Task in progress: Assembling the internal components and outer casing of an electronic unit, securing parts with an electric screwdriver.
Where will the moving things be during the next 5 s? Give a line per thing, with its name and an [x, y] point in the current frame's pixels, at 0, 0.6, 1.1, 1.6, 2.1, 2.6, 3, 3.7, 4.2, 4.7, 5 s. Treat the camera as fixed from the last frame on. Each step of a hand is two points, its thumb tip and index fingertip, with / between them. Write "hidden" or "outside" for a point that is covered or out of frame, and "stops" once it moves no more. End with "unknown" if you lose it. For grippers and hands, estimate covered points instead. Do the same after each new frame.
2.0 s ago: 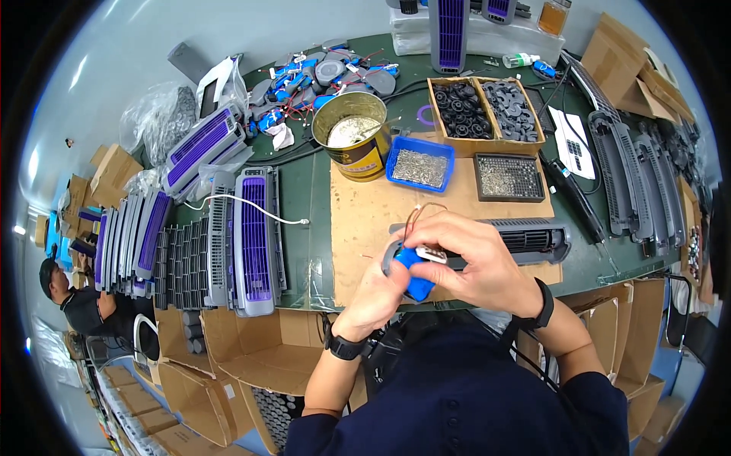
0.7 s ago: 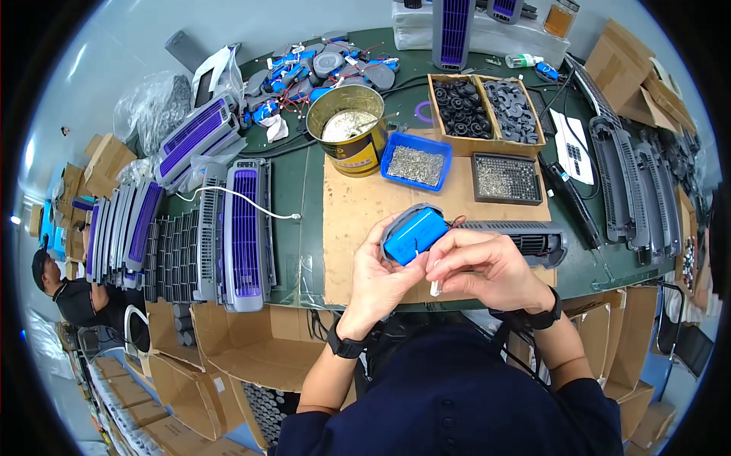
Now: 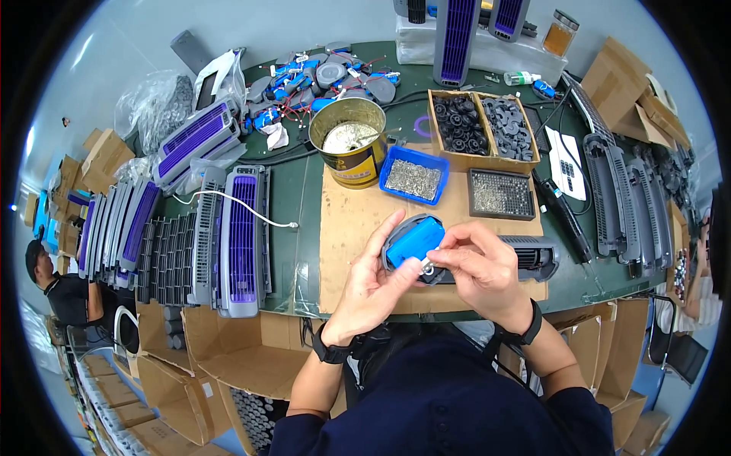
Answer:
gray base cap with blue battery and wires: [412, 243] [374, 244] [393, 248] [259, 270] [344, 257] [376, 260] [382, 256] [389, 258] [386, 265] stops
gray fan housing with black rotor: [520, 258] [520, 258] [520, 258] [457, 273] [454, 289] [449, 284] [456, 289] [458, 294] [458, 301] stops
left hand: [422, 267]/[401, 213] [371, 268]/[359, 221] [384, 272]/[382, 233] [271, 269]/[256, 256] [361, 266]/[338, 245] [389, 270]/[367, 250] [388, 269]/[375, 228] [380, 249]/[390, 229] [415, 310]/[391, 226] stops
right hand: [445, 259]/[434, 255] [399, 250]/[415, 256] [431, 242]/[434, 263] [380, 301]/[385, 292] [429, 302]/[425, 258] [399, 235]/[427, 233] [399, 266]/[397, 254] [409, 274]/[408, 265] [416, 279]/[416, 271] [420, 278]/[412, 272] [424, 283]/[405, 283]

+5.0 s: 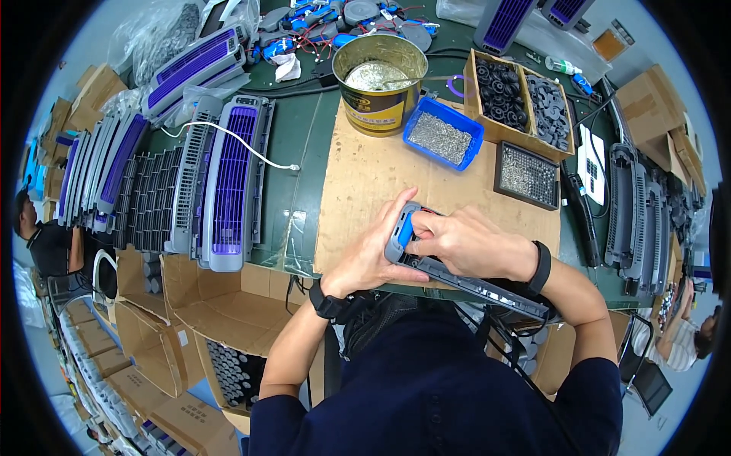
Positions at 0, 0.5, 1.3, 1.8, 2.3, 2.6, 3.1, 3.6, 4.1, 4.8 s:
gray base cap with blue battery and wires: [402, 231] [417, 191] [625, 277] [585, 238] [499, 229] [502, 233] [502, 233] [502, 233] [506, 229] [508, 233]
gray fan housing with black rotor: [474, 282] [502, 248] [516, 225] [605, 192] [407, 207] [402, 208] [403, 209] [402, 211] [395, 211] [394, 214]
black electric screwdriver: [584, 220] [584, 220] [584, 220] [584, 220] [652, 203] [642, 160] [611, 144] [608, 141] [638, 179] [627, 182]
left hand: [427, 285]/[413, 188] [470, 274]/[462, 137] [577, 296]/[646, 211] [543, 265]/[616, 205] [473, 252]/[518, 211] [481, 255]/[517, 217] [482, 256]/[516, 217] [483, 256]/[518, 216] [487, 251]/[524, 211] [490, 251]/[522, 211]
right hand: [438, 254]/[416, 250] [553, 254]/[545, 236] [639, 309]/[621, 210] [610, 222]/[620, 163] [634, 201]/[648, 179] [669, 193]/[633, 135] [637, 167]/[597, 126] [634, 164]/[590, 124] [684, 228]/[641, 128] [668, 224]/[605, 158]

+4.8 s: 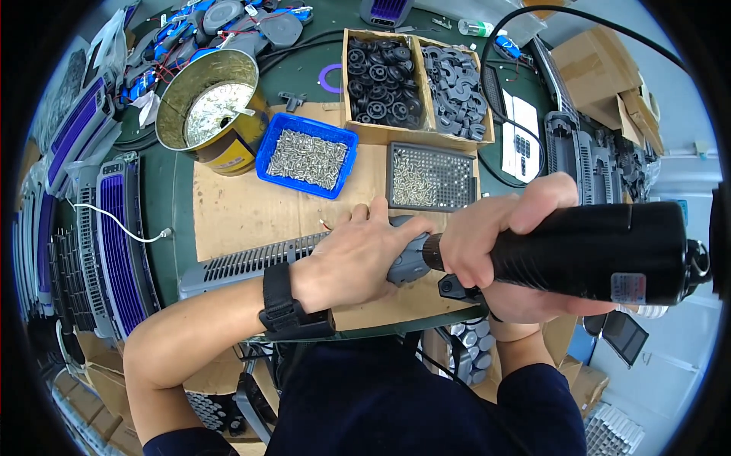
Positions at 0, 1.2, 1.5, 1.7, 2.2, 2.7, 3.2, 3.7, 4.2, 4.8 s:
gray base cap with blue battery and wires: [409, 256] [392, 311] [353, 332] [359, 340] [381, 343] [382, 347] [382, 349] [377, 340] [374, 337] [370, 333]
black electric screwdriver: [565, 251] [546, 131] [538, 129] [544, 131] [580, 242] [562, 237] [554, 233] [580, 160] [543, 131] [598, 173]
left hand: [390, 280]/[424, 227] [373, 368]/[400, 246] [356, 387]/[355, 280] [364, 388]/[355, 289] [379, 385]/[380, 293] [381, 388]/[383, 294] [378, 387]/[383, 298] [380, 383]/[377, 287] unknown
right hand: [628, 310]/[530, 187] [580, 153]/[522, 98] [568, 151]/[507, 100] [580, 156]/[516, 98] [649, 237]/[627, 176] [635, 231]/[587, 154] [619, 218]/[576, 180] [624, 199]/[566, 109] [570, 149]/[510, 95] [641, 215]/[595, 121]

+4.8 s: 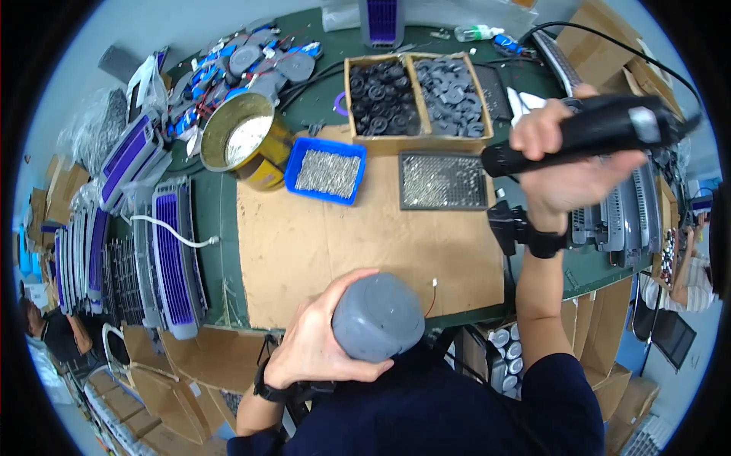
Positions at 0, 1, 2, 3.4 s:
gray base cap with blue battery and wires: [378, 317] [387, 317] [103, 330] [294, 278]
gray fan housing with black rotor: hidden hidden [120, 413] [379, 280]
black electric screwdriver: [577, 133] [523, 227] [543, 155] [498, 238]
left hand: [386, 362]/[376, 270] [391, 357]/[387, 270] [141, 380]/[135, 280] [210, 305]/[162, 271]
right hand: [643, 173]/[569, 85] [621, 186]/[545, 142] [546, 173]/[556, 152] [318, 271]/[323, 271]

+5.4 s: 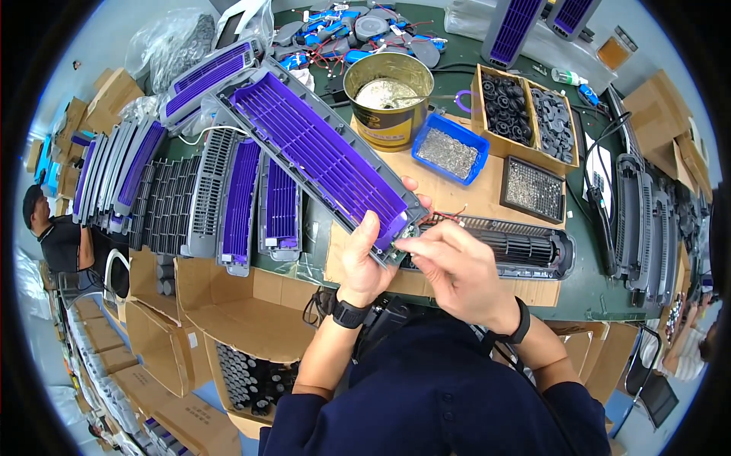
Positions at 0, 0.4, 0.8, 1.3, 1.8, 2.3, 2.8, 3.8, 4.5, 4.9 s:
gray casing panel with purple grille: [320, 157] [329, 161] [323, 158] [318, 160] [308, 154] [302, 145] [304, 130] [343, 132] [351, 135] [341, 137]
left hand: [361, 212]/[401, 178] [340, 200]/[401, 176] [342, 210]/[396, 175] [349, 215]/[397, 177] [373, 233]/[409, 180] [411, 263]/[413, 187] [432, 272]/[430, 197] [382, 237]/[399, 179] [409, 256]/[400, 210] [411, 254]/[404, 221]
right hand: [423, 255]/[410, 242] [424, 244]/[414, 234] [424, 238]/[425, 228] [429, 243]/[422, 236] [423, 241]/[419, 233] [424, 238]/[447, 217] [418, 236]/[441, 213] [421, 255]/[409, 228] [418, 258]/[420, 239] [417, 259]/[416, 236]

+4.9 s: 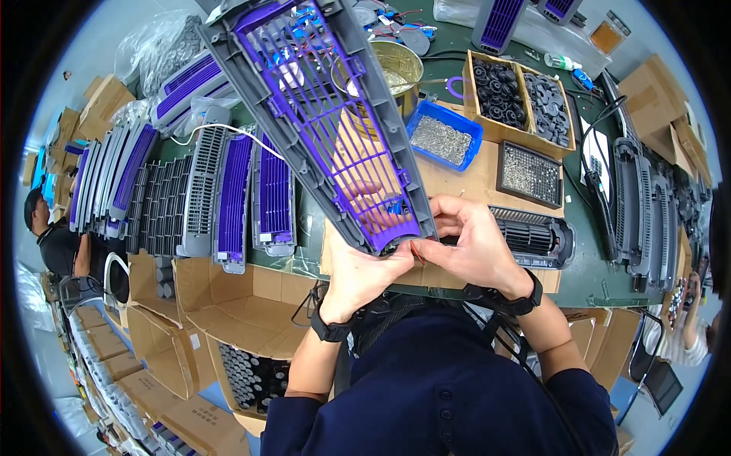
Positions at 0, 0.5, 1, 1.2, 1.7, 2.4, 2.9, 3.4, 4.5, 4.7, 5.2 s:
gray casing panel with purple grille: [331, 128] [319, 139] [279, 170] [280, 172] [301, 128] [293, 122] [304, 97] [311, 102] [337, 127] [330, 120] [329, 115]
left hand: [407, 244]/[399, 210] [400, 250]/[386, 213] [367, 244]/[347, 214] [355, 245]/[327, 194] [337, 191]/[375, 149] [346, 209]/[369, 151] [405, 239]/[381, 157] [383, 226]/[390, 148] [353, 172]/[383, 138] [328, 173]/[386, 139] [338, 179]/[385, 138]
right hand: [413, 248]/[411, 225] [406, 252]/[405, 232] [446, 208]/[439, 183] [442, 206]/[436, 197] [422, 202]/[426, 191] [405, 221]/[400, 198] [412, 216]/[410, 185] [411, 212]/[417, 202] [433, 241]/[428, 236] [405, 234]/[401, 221] [412, 219]/[404, 208]

